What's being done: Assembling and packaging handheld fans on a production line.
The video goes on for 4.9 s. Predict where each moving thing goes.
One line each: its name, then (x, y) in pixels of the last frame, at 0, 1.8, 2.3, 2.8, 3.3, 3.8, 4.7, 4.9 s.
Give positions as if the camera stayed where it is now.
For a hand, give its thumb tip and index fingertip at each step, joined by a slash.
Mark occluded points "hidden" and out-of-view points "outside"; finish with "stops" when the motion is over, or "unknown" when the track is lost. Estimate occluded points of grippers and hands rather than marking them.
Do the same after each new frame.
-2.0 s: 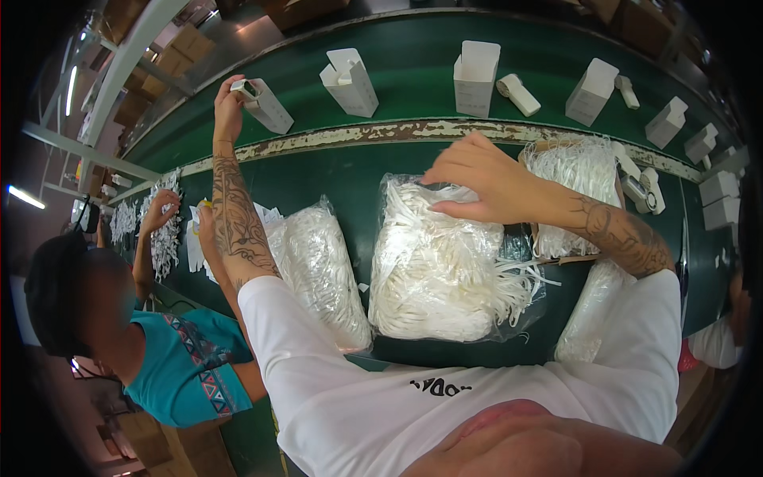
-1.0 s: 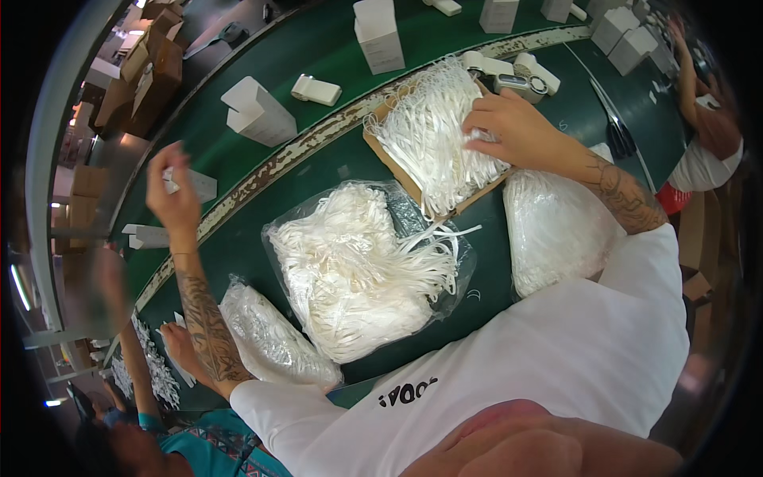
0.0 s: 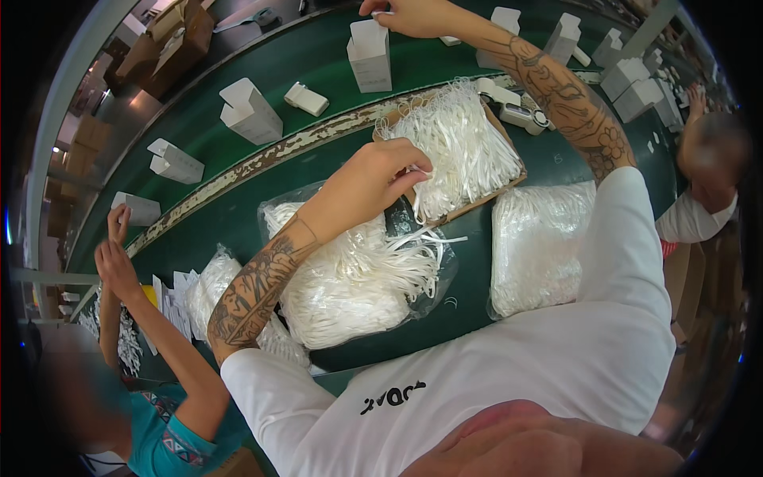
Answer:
white handheld fan: (306, 99) (475, 120) (481, 108) (486, 146) (322, 150) (155, 171) hidden hidden
white handheld fan: (446, 32) (446, 32) (446, 32) (446, 32) (446, 32) (446, 32) (266, 70) (188, 102)
small white carton: (250, 112) (250, 112) (250, 112) (250, 112) (165, 183) (169, 195) (162, 176) (162, 176)
small white carton: (371, 56) (371, 56) (371, 56) (371, 56) (371, 56) (371, 56) (371, 56) (204, 143)
left hand: (422, 178)/(429, 164) (187, 158)/(181, 158) (174, 184)/(166, 182) (190, 176)/(181, 166) (187, 175)/(180, 168) (202, 177)/(179, 172) (170, 161)/(154, 153) (217, 160)/(198, 136)
right hand: (381, 11)/(370, 8) (463, 152)/(456, 111) (468, 139)/(477, 94) (496, 175)/(503, 179) (340, 159)/(327, 115) (149, 187)/(149, 161) (282, 82)/(281, 68) (233, 109)/(214, 87)

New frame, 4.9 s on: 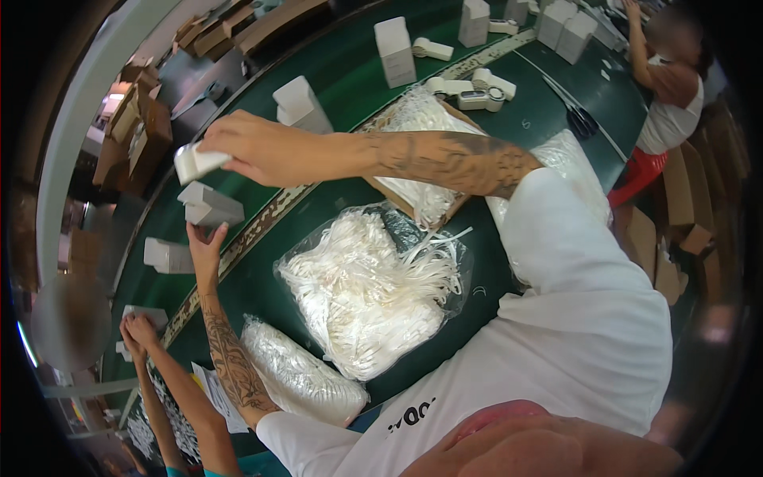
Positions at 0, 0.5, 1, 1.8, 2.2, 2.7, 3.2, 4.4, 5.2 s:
white handheld fan: (199, 161) (493, 97) (483, 118) (239, 196) (206, 199) hidden hidden hidden hidden
white handheld fan: (433, 49) (433, 49) (433, 49) (433, 49) (433, 49) (433, 49) (433, 49) (433, 49) (315, 116)
small white carton: (212, 205) (225, 195) (222, 196) (213, 199) (204, 193) (155, 280) stops
left hand: (222, 225)/(197, 207) (243, 205)/(229, 193) (236, 203)/(218, 193) (241, 205)/(217, 194) (237, 203)/(221, 194) (193, 188)/(159, 186) (410, 172)/(391, 167) (211, 201)/(215, 195) (171, 205)/(153, 198)
right hand: (228, 170)/(204, 153) (511, 127)/(520, 94) (513, 139)/(522, 118) (258, 204)/(232, 183) (217, 215)/(215, 195) (427, 155)/(428, 144) (436, 125)/(436, 118) (271, 102)/(267, 95) (325, 116)/(318, 98)

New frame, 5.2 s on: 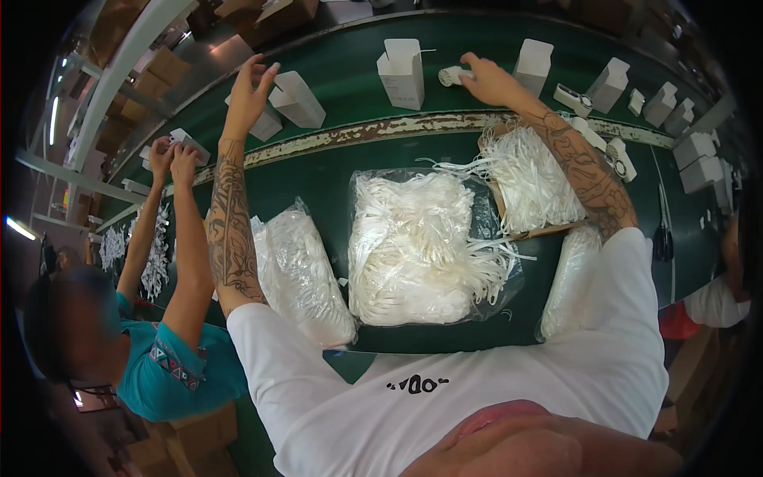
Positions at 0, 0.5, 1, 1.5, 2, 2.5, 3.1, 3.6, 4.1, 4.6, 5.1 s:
white handheld fan: (454, 76) (294, 78) hidden hidden hidden hidden hidden hidden hidden hidden hidden
white handheld fan: (572, 100) (572, 100) (553, 84) (538, 73) (370, 61) hidden hidden hidden hidden hidden hidden
small white carton: (297, 99) (315, 107) (295, 99) stops
small white carton: (402, 73) (402, 73) (402, 73) (402, 73) (401, 102) (386, 70) (271, 92) stops
small white carton: (532, 67) (532, 67) (532, 67) (532, 67) (532, 67) (532, 67) (480, 72) (523, 73) stops
white wrist strap: hidden hidden hidden hidden hidden hidden hidden hidden (559, 134) (484, 95) (419, 93)
white wrist strap: hidden hidden hidden hidden hidden hidden hidden (577, 111) (570, 106) (522, 90) (461, 129)
left hand: (278, 70)/(263, 56) (331, 108)/(290, 75) (299, 96)/(277, 89) (345, 89)/(308, 61) (397, 97)/(378, 72) (370, 78)/(351, 63) (445, 95)/(435, 53) (456, 73)/(423, 34) (557, 139)/(559, 136) (471, 70)/(480, 76) (404, 54)/(415, 54)
right hand: (463, 82)/(465, 64) (284, 83)/(300, 54) (468, 30)/(476, 28) (534, 70)/(533, 44) (362, 77)/(352, 53) (577, 92)/(583, 88) (551, 151)/(555, 146) (582, 94)/(577, 94) (574, 80)/(568, 75) (536, 87)/(528, 87) (456, 123)/(459, 110)

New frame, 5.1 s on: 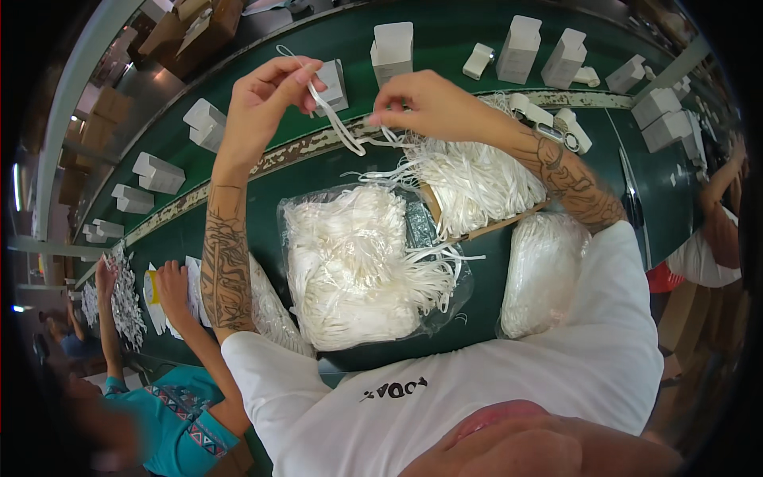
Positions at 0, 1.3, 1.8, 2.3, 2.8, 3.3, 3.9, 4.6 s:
white handheld fan: (478, 61) (478, 61) (478, 61) (380, 66) (256, 106) hidden hidden hidden
white handheld fan: (585, 76) (585, 76) (585, 76) (585, 76) (585, 76) (585, 76) (513, 29) (273, 84)
small white carton: (329, 87) (291, 108) (280, 85) (271, 99) (270, 113) (281, 100) (172, 172) (172, 172)
white wrist strap: (387, 134) (328, 51) hidden hidden hidden hidden hidden hidden
left hand: (304, 72)/(319, 67) (305, 85)/(291, 79) (299, 82)/(283, 79) (285, 99)/(279, 96) (287, 115)/(276, 96) (301, 118)/(287, 97) (298, 109)/(245, 60) (298, 108)/(271, 51)
right hand: (379, 129)/(384, 112) (322, 19)/(315, 17) (388, 39)/(372, 30) (376, 61)/(371, 46) (256, 108)/(260, 83) (532, 57)/(528, 42) (506, 28)/(514, 2) (267, 99)/(269, 67)

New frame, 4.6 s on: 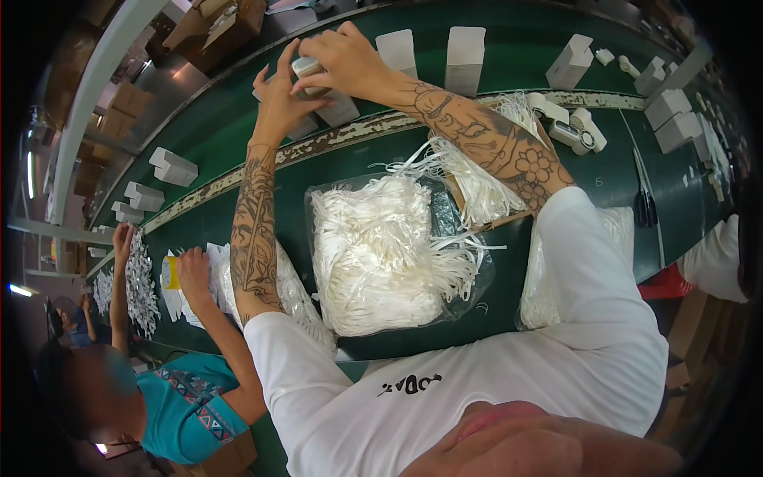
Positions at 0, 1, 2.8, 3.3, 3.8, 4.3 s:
white wrist strap: hidden (431, 145) (333, 77) (323, 55) hidden hidden
white wrist strap: hidden hidden (354, 27) (336, 32) (311, 34) (471, 21)
left hand: (328, 100)/(304, 43) (424, 144)/(422, 134) (341, 64)/(334, 60) (327, 68)/(318, 63) (329, 88)/(319, 72) (353, 86)/(346, 79)
right hand: (300, 88)/(302, 58) (527, 118)/(528, 112) (347, 33)/(347, 12) (334, 35)/(326, 26) outside outside

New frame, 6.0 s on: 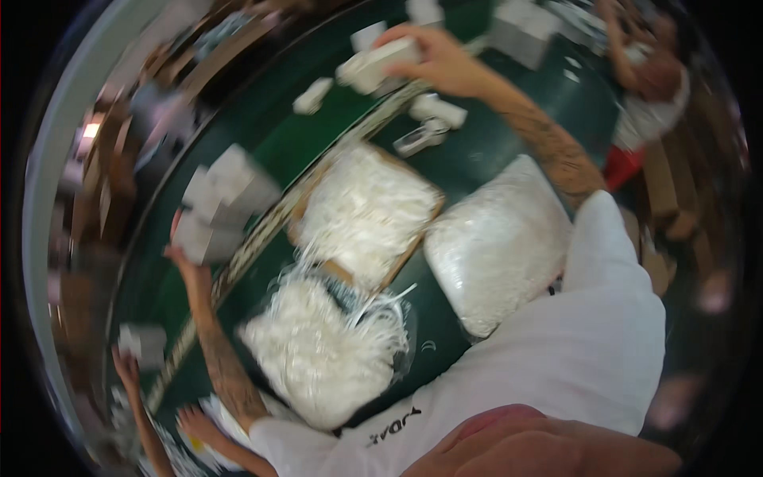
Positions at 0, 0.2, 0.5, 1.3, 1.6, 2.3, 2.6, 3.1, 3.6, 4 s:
white handheld fan: (379, 66) (228, 147) (185, 245) hidden hidden hidden hidden hidden hidden hidden
white handheld fan: (312, 95) (312, 95) (312, 95) (286, 126) (182, 166) (184, 223) (186, 246) hidden hidden hidden
white handheld fan: (311, 104) (311, 104) (311, 104) (311, 104) (311, 104) (311, 104) (311, 104) (311, 104) (188, 222) (164, 246)
small white carton: (205, 238) (202, 228) (211, 251) (184, 267) (180, 266) (177, 274) (174, 286) (158, 303) stops
small white carton: (212, 197) (219, 189) (214, 200) (203, 224) stops
small white carton: (244, 179) (244, 179) (244, 179) (244, 179) (244, 179) (244, 179) (244, 179) (244, 179) (202, 213) (197, 214)
left hand: (158, 252)/(176, 223) (191, 230)/(194, 198) (230, 242)/(218, 226) (181, 242)/(180, 234) (168, 245)/(166, 235) (168, 246)/(168, 241) (159, 268)/(158, 262) (157, 236)/(141, 224) (201, 180)/(198, 170) (191, 183)/(194, 181)
right hand: (381, 76)/(371, 53) (267, 128)/(254, 90) (194, 240)/(173, 236) (307, 115)/(290, 110) (206, 164)/(185, 145) (185, 223)/(166, 223) (212, 164)/(201, 146) (284, 128)/(275, 111) (246, 151)/(261, 126) (236, 150)/(235, 137)

